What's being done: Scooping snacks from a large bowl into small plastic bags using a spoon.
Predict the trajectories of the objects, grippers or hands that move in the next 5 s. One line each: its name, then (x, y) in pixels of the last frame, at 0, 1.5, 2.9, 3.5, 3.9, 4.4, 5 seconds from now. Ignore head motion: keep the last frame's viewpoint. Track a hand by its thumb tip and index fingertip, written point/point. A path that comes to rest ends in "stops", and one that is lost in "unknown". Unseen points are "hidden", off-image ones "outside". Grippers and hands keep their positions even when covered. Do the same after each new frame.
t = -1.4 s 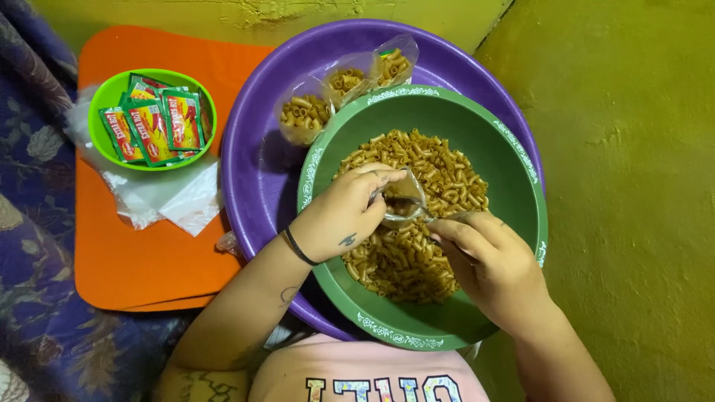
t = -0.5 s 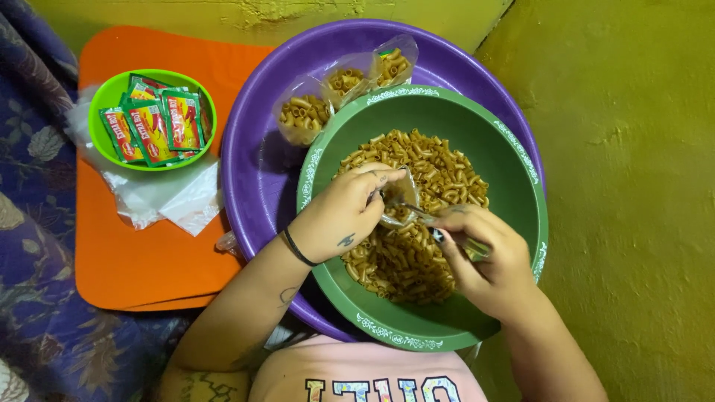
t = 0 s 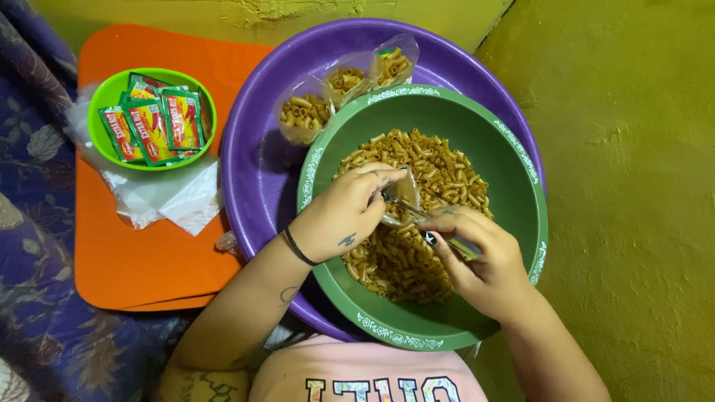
metal spoon: (431, 223) (505, 191) (439, 220) (457, 190) (488, 175) (451, 152) (443, 258)
small clear plastic bag of snacks: (398, 200) (401, 198) (401, 202) (408, 207) (408, 192) (391, 193) (380, 188)
left hand: (375, 195)/(403, 174) (376, 199)/(401, 178) (378, 199)/(408, 178) (380, 200)/(413, 146) (390, 167)/(388, 130) (372, 168)/(400, 155) (367, 182)/(388, 167)
right hand: (429, 232)/(424, 228) (537, 194)/(540, 189) (447, 236)/(438, 229) (441, 187)/(430, 179) (457, 175)/(448, 166) (447, 175)/(448, 167) (416, 234)/(407, 211)

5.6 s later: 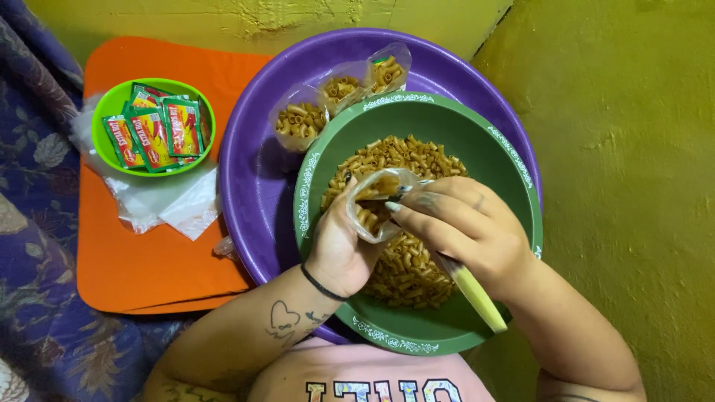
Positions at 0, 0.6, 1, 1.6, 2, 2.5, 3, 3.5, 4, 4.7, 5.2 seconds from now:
metal spoon: (436, 252) (433, 257) (455, 254) (457, 257) (422, 266) (430, 271) (429, 268) (439, 260) (461, 177) (447, 181) (471, 173)
small clear plastic bag of snacks: (380, 204) (378, 204) (378, 210) (375, 213) (372, 205) (378, 208) (372, 198) (384, 199) (394, 201) (396, 195) (396, 200)
left hand: (351, 181)/(383, 179) (361, 192)/(384, 180) (356, 189)/(378, 183) (350, 187)/(379, 179) (365, 206)/(380, 184) (351, 184)/(388, 184) (362, 199)/(385, 197) (354, 189)/(387, 177) (358, 175)/(367, 158) (368, 196)/(382, 169) (378, 186)/(395, 175)
right hand: (408, 236)/(401, 212) (409, 256)/(397, 215) (425, 224)/(413, 216) (421, 229)/(412, 222) (401, 245)/(394, 219) (405, 256)/(396, 225) (405, 242)/(398, 221) (415, 247)/(411, 216) (437, 180)/(422, 171) (430, 173)/(420, 166) (464, 175)/(455, 174)

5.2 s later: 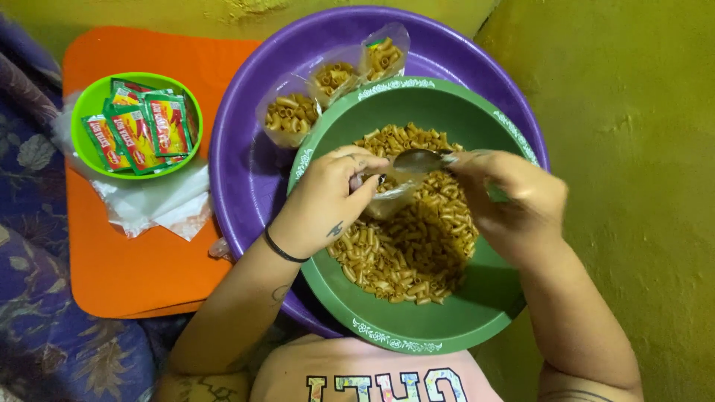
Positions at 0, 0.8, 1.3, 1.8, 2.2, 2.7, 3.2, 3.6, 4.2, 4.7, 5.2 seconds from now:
metal spoon: (467, 163) (461, 182) (501, 142) (408, 204) (409, 200) (417, 185) (400, 221) (410, 194) (410, 207) stops
small clear plastic bag of snacks: (389, 194) (391, 188) (385, 190) (381, 190) (380, 189) (381, 188) stops
left hand: (370, 180)/(387, 168) (369, 187)/(385, 165) (368, 188)/(382, 163) (359, 181)/(382, 158) stops
right hand: (460, 165)/(450, 164) (453, 186)/(453, 179) (481, 148)/(490, 137) (408, 238)/(395, 187) (406, 191)/(401, 198) (408, 182)/(406, 178) (393, 210)/(387, 201) (409, 185)/(408, 193) (417, 221)/(397, 203) (394, 192)/(397, 200) (405, 193)/(404, 196)

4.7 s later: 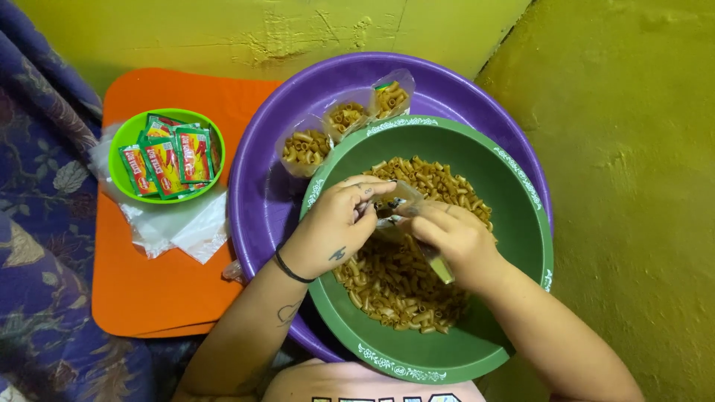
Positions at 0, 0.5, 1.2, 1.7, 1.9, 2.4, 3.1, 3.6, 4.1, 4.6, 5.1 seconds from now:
metal spoon: (418, 237) (421, 233) (466, 244) (432, 243) (436, 242) (468, 190) (428, 235) (423, 252) (421, 236) (433, 244) (425, 232)
left hand: (368, 211)/(390, 189) (367, 210)/(390, 190) (377, 218)/(387, 209) (370, 213)/(393, 203) (370, 212)/(393, 201) stops
right hand: (402, 220)/(405, 228) (412, 222)/(412, 225) (450, 242)/(450, 242) (429, 254)/(429, 248) (435, 249)/(434, 239) (459, 193)/(467, 183) (422, 222)/(416, 227) (424, 242)/(413, 239) (423, 231)/(419, 236) (430, 238)/(428, 243) (423, 223)/(422, 233)

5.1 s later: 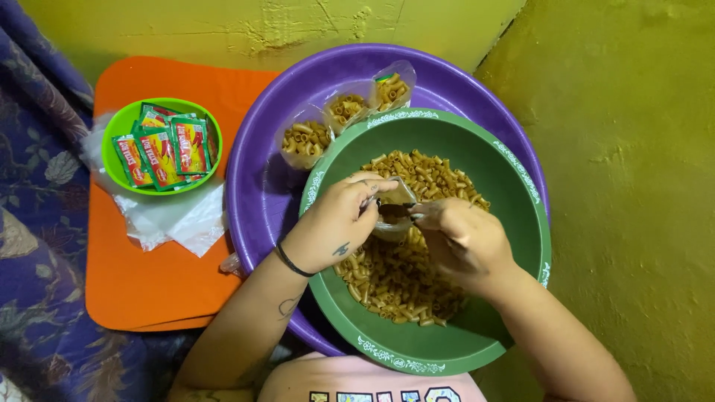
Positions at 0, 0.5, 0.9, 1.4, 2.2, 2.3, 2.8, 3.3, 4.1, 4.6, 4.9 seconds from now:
metal spoon: (425, 223) (428, 242) (422, 227) (428, 231) (424, 231) (425, 238) (421, 249) (423, 249) (432, 230) (430, 227) (436, 218)
left hand: (370, 206)/(394, 188) (371, 208)/(396, 192) (371, 206)/(395, 189) (369, 206)/(395, 190) (368, 205)/(394, 189) (370, 207)/(394, 190) (370, 205)/(395, 188) (368, 205)/(393, 188) (365, 202)/(397, 189) (384, 205)/(396, 200) (373, 210)/(391, 200)
right hand: (423, 214)/(421, 225) (434, 267)/(420, 225) (421, 219)/(418, 222) (420, 219)/(419, 227) (422, 224)/(422, 230) (426, 221)/(416, 226) (415, 235)/(409, 233) (417, 238)/(413, 234) (422, 216)/(419, 228) (431, 215)/(419, 219) (428, 207)/(421, 209)

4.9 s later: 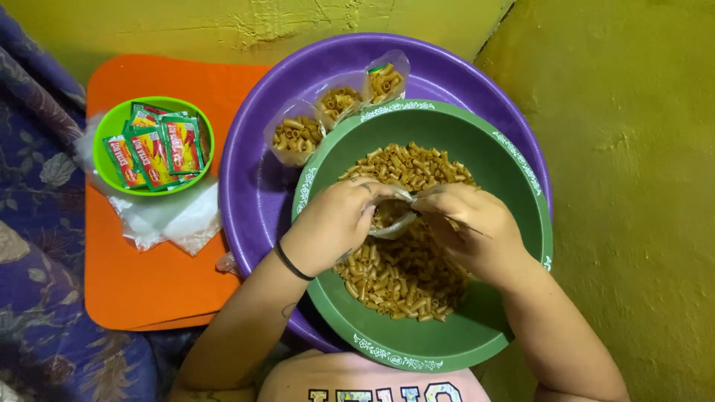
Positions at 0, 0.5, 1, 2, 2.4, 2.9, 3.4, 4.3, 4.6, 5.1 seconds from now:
metal spoon: (436, 214) (430, 232) (440, 229) (443, 219) (426, 233) (426, 243) (430, 241) (417, 241) (438, 240) (424, 239)
left hand: (372, 207)/(390, 196) (361, 205)/(380, 198) (367, 202)/(384, 192) (361, 211)/(385, 210) (364, 210)/(385, 206) (382, 215)/(380, 210) (375, 207)/(381, 199) (368, 204)/(394, 196) stops
right hand: (428, 203)/(420, 205) (433, 220)/(416, 221) (433, 216)/(417, 220) (437, 203)/(424, 203) (418, 223)/(411, 228) (413, 228)/(403, 224) (419, 229)/(408, 222) (411, 227)/(402, 226) (418, 224)/(409, 232) (416, 230)/(409, 228)

